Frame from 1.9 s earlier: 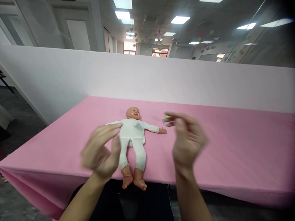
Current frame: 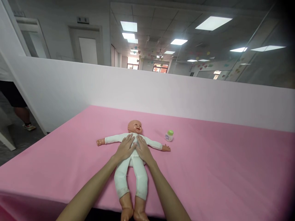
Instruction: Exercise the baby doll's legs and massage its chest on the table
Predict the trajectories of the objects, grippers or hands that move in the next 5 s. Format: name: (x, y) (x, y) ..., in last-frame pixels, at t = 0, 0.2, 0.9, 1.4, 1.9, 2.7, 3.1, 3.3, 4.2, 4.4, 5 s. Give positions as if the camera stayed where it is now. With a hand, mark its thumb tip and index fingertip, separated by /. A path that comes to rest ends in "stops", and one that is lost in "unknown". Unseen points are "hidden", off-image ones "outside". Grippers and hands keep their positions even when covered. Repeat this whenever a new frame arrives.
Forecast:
left hand: (136, 143)/(135, 137) (131, 143)/(127, 136) (138, 144)/(135, 136) (129, 145)/(125, 138) (117, 140)/(118, 140) (128, 144)/(129, 143) (122, 152)/(122, 149) (119, 159)/(119, 156) (114, 217)/(116, 204) (105, 207)/(103, 197) (96, 191)/(95, 185)
right hand: (135, 143)/(136, 136) (138, 143)/(142, 138) (133, 144)/(134, 135) (139, 145)/(144, 139) (162, 146)/(159, 147) (165, 137)/(167, 136) (167, 141)/(171, 139) unknown

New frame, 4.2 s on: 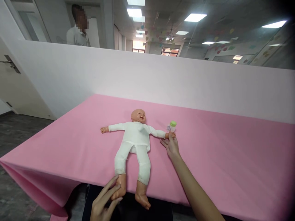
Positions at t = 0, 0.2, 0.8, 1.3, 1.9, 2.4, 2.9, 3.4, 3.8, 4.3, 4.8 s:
left hand: (118, 196)/(119, 185) (109, 187)/(108, 178) (101, 173)/(100, 167) (118, 140)/(121, 140) (107, 147)/(110, 146) (98, 159)/(102, 153) (130, 139)/(132, 140) (96, 155)/(102, 149) (99, 154)/(104, 149) (129, 140)/(132, 139) (95, 163)/(101, 158)
right hand: (169, 131)/(168, 133) (170, 130)/(168, 133) (172, 131)/(170, 133) (150, 124)/(149, 123) (163, 122)/(162, 125) (169, 126)/(169, 131) (139, 124)/(142, 127) (167, 125)/(168, 130) (165, 123)/(166, 127) (145, 121)/(147, 126) (167, 128)/(168, 134)

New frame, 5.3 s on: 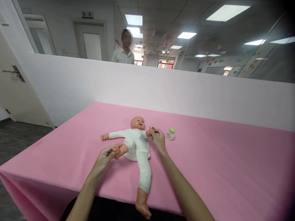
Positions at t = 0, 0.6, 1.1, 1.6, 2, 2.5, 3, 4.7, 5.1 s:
left hand: (116, 151)/(119, 151) (111, 160)/(114, 155) (100, 167)/(104, 161) (129, 145)/(129, 149) (104, 155)/(108, 150) (103, 157)/(107, 153) (129, 146)/(132, 144) (99, 182)/(103, 175) (96, 182)/(99, 175)
right hand: (150, 128)/(153, 133) (162, 130)/(163, 136) (165, 131)/(165, 136) (137, 130)/(139, 132) (161, 127)/(163, 131) (163, 129)/(164, 133) (138, 130)/(141, 134) (166, 138)/(169, 144) (162, 155)/(166, 161)

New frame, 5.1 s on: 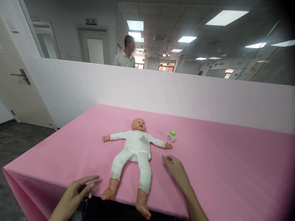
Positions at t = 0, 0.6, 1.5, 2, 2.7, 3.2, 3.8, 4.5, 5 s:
left hand: (97, 181)/(100, 175) (111, 140)/(109, 141) (129, 130)/(129, 129) (117, 129)/(116, 128) (128, 131)/(127, 129) (125, 130)/(123, 128) (110, 132)/(109, 134) (134, 135)/(133, 136) (117, 128)/(115, 129)
right hand: (162, 156)/(166, 162) (152, 193)/(154, 188) (152, 159)/(154, 154) (165, 168)/(165, 164) (155, 167)/(157, 165) (156, 162)/(156, 163) (160, 189)/(161, 182) (143, 154)/(144, 153) (157, 168)/(157, 165)

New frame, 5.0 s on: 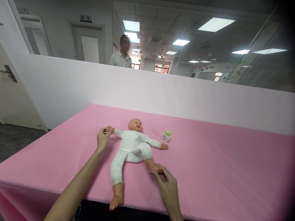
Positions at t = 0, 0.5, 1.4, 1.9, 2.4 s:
left hand: (113, 129)/(111, 130) (110, 130)/(108, 132) (112, 129)/(110, 131) (110, 127)/(108, 130) (132, 134)/(132, 135)
right hand: (153, 169)/(153, 166) (153, 183)/(154, 177) (150, 181)/(152, 175) (158, 181)/(159, 175) (140, 156)/(140, 155)

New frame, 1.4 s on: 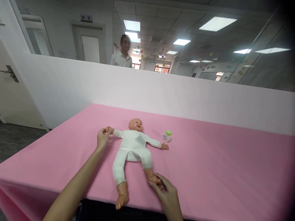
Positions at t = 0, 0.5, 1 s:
left hand: (112, 129)/(110, 131) (110, 127)/(109, 129) (133, 134)/(133, 135)
right hand: (150, 180)/(152, 175) (159, 180)/(159, 174) (140, 156)/(140, 155)

